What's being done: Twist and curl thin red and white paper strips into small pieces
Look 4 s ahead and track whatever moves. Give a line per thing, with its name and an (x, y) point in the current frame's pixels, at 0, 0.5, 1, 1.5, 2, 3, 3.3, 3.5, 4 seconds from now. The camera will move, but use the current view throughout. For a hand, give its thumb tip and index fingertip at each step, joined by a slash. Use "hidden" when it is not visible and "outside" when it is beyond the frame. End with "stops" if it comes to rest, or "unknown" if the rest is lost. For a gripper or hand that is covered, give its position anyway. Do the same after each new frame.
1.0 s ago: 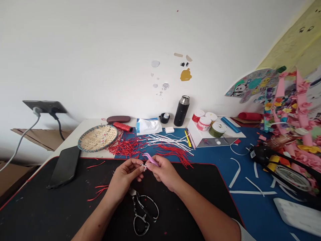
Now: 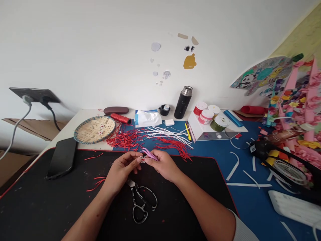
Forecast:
left hand: (144, 158)/(144, 156) (146, 161)/(143, 160) (147, 164)/(145, 162) (146, 161)/(142, 161) (145, 160)/(142, 159) (147, 163)/(145, 161) stops

